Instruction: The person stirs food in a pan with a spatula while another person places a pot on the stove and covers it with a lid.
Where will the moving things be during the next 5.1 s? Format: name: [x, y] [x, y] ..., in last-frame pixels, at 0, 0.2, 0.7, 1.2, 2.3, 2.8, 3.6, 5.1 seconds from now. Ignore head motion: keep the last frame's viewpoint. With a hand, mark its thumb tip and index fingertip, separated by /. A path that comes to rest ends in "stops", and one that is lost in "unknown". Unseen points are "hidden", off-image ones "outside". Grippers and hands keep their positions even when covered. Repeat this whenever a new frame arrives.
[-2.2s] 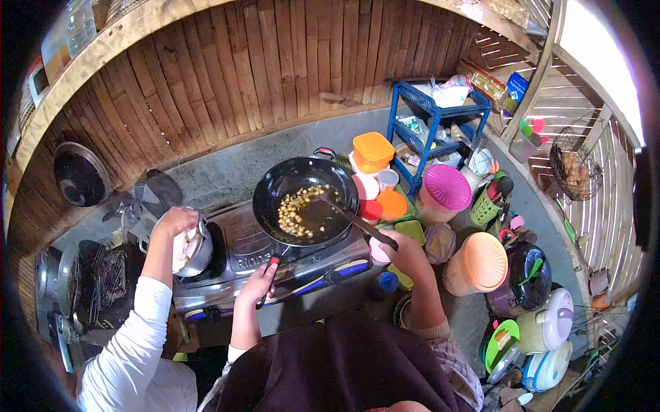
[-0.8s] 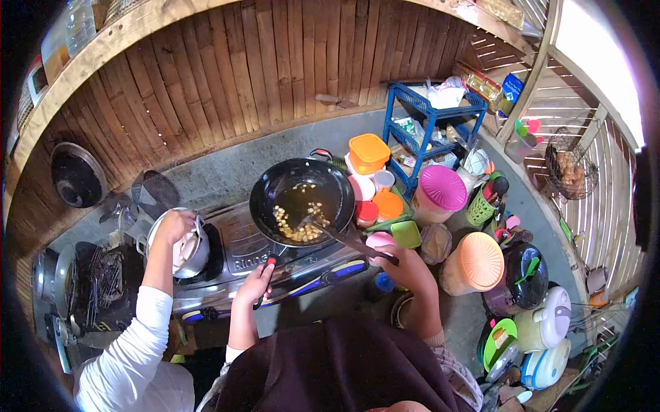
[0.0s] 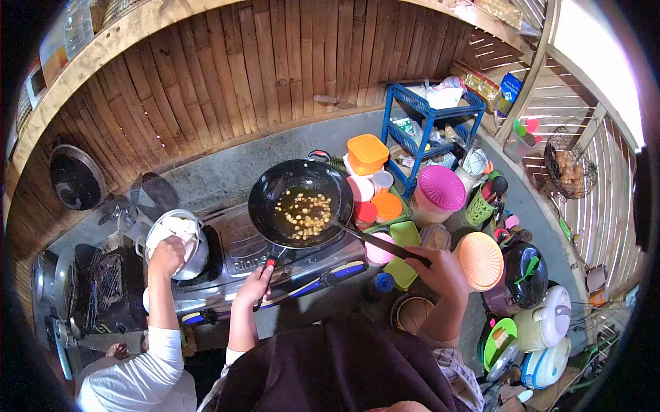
metal spatula with dark wooden handle: [375, 242] [363, 238] [335, 211] [321, 195] [353, 229] [378, 239] [329, 219] [351, 251]
right hand: [409, 259]/[410, 248] [393, 256]/[393, 245] [358, 233]/[358, 221] [339, 219]/[340, 206] [381, 246]/[379, 234] [412, 257]/[411, 246] [354, 241]/[355, 230] [389, 273]/[388, 260]

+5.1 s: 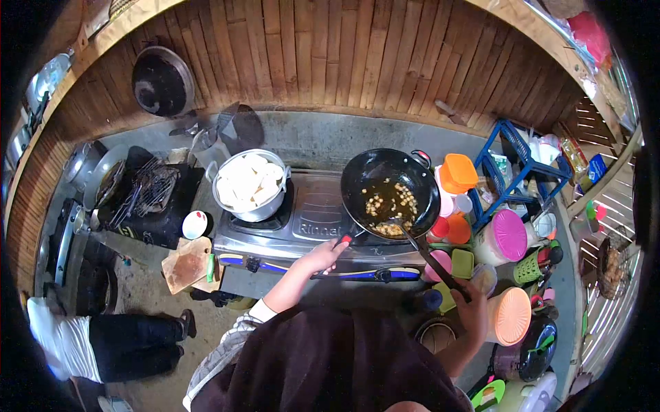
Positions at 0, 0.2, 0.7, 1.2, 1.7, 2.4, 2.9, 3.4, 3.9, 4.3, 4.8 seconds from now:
metal spatula with dark wooden handle: [429, 259] [443, 259] [431, 255] [410, 218] [416, 203] [431, 245] [435, 267] [433, 266] [432, 264] [412, 250] [401, 213]
right hand: [453, 292]/[456, 279] [468, 294]/[472, 280] [452, 286]/[456, 274] [422, 251]/[427, 241] [424, 233]/[431, 223] [448, 271]/[453, 259] [454, 294]/[459, 283] [454, 298]/[461, 284] [452, 296]/[459, 284] [430, 280]/[436, 267] [410, 243]/[416, 230]

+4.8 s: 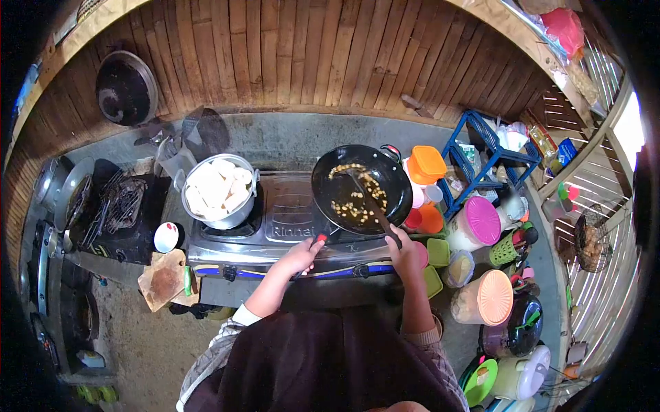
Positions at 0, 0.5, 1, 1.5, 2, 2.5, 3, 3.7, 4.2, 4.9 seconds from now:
metal spatula with dark wooden handle: [374, 208] [395, 214] [416, 250] [422, 261] [417, 258] [391, 248] [374, 212] [400, 220] [417, 254] [423, 263]
right hand: [387, 237]/[391, 224] [408, 242]/[414, 230] [437, 276]/[441, 264] [443, 287]/[447, 272] [439, 288]/[443, 274] [410, 276]/[414, 261] [385, 244]/[390, 229] [411, 248]/[414, 234] [438, 281]/[442, 267] [443, 293]/[447, 277]

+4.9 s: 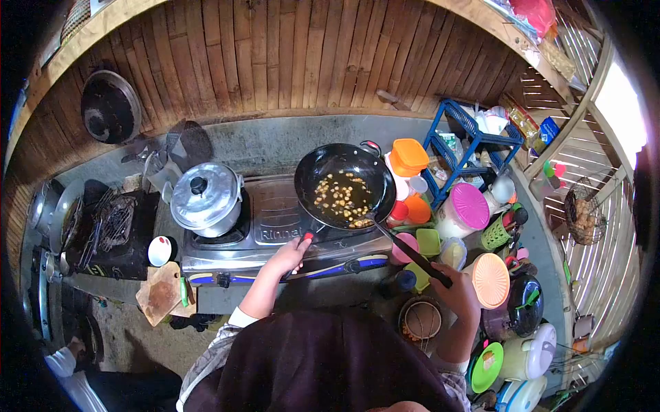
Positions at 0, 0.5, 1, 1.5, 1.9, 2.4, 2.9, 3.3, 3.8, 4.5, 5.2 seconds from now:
metal spatula with dark wooden handle: [409, 251] [407, 243] [401, 243] [390, 232] [384, 216] [375, 198] [398, 218] [406, 238] [405, 241] [405, 241] [393, 229]
right hand: [433, 279]/[436, 262] [432, 270]/[436, 254] [427, 269]/[429, 254] [414, 256]/[414, 242] [406, 243]/[409, 229] [388, 223]/[394, 212] [415, 243]/[418, 230] [433, 264]/[435, 250] [431, 268]/[434, 253] [428, 266]/[430, 252] [416, 254]/[416, 238]

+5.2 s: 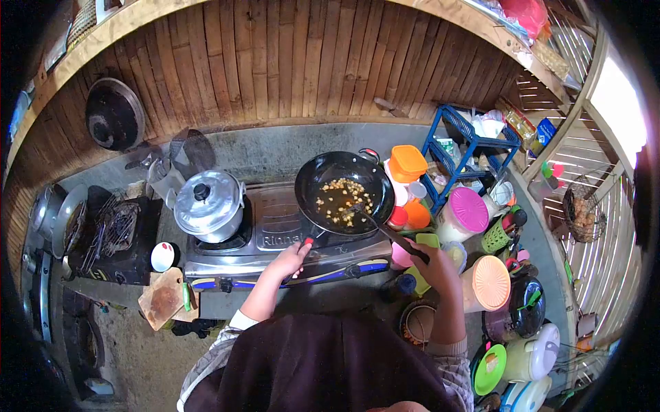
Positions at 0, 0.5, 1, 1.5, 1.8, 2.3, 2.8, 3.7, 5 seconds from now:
metal spatula with dark wooden handle: [391, 233] [371, 225] [375, 209] [381, 210] [397, 227] [407, 253] [385, 245] [366, 205] [413, 248]
left hand: [310, 242]/[304, 246] [310, 242]/[304, 247] [311, 242]/[304, 246] [310, 242]/[304, 245] [310, 243]/[305, 248] [309, 242]/[303, 246] [307, 240]/[303, 244] [297, 232]/[298, 242] [325, 253]/[321, 267]
right hand: [414, 256]/[414, 241] [391, 247]/[392, 234] [387, 226]/[391, 214] [393, 230]/[396, 219] [417, 251]/[421, 238] [435, 283]/[438, 268] [406, 272]/[410, 257] [374, 230]/[379, 215] [440, 278]/[443, 266]

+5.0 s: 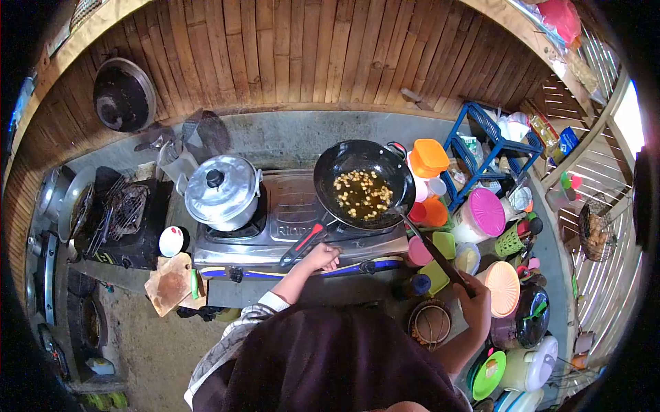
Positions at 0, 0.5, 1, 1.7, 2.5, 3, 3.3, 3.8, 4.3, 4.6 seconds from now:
metal spatula with dark wooden handle: [434, 251] [412, 245] [377, 215] [404, 218] [422, 249] [418, 244] [390, 230] [382, 195] [405, 216] [416, 241]
left hand: [341, 246]/[336, 261] [342, 245]/[335, 260] [344, 246]/[335, 260] [343, 244]/[335, 259] [303, 241]/[315, 253] [282, 237]/[298, 243] [295, 245]/[301, 242] [298, 246]/[300, 234] stops
right hand: [457, 284]/[461, 272] [434, 273]/[437, 260] [394, 247]/[396, 236] [414, 243]/[418, 232] [448, 276]/[450, 263] [444, 270]/[446, 257] [410, 255]/[411, 243] [395, 219]/[399, 209] [419, 243]/[421, 232] [435, 266]/[437, 253]

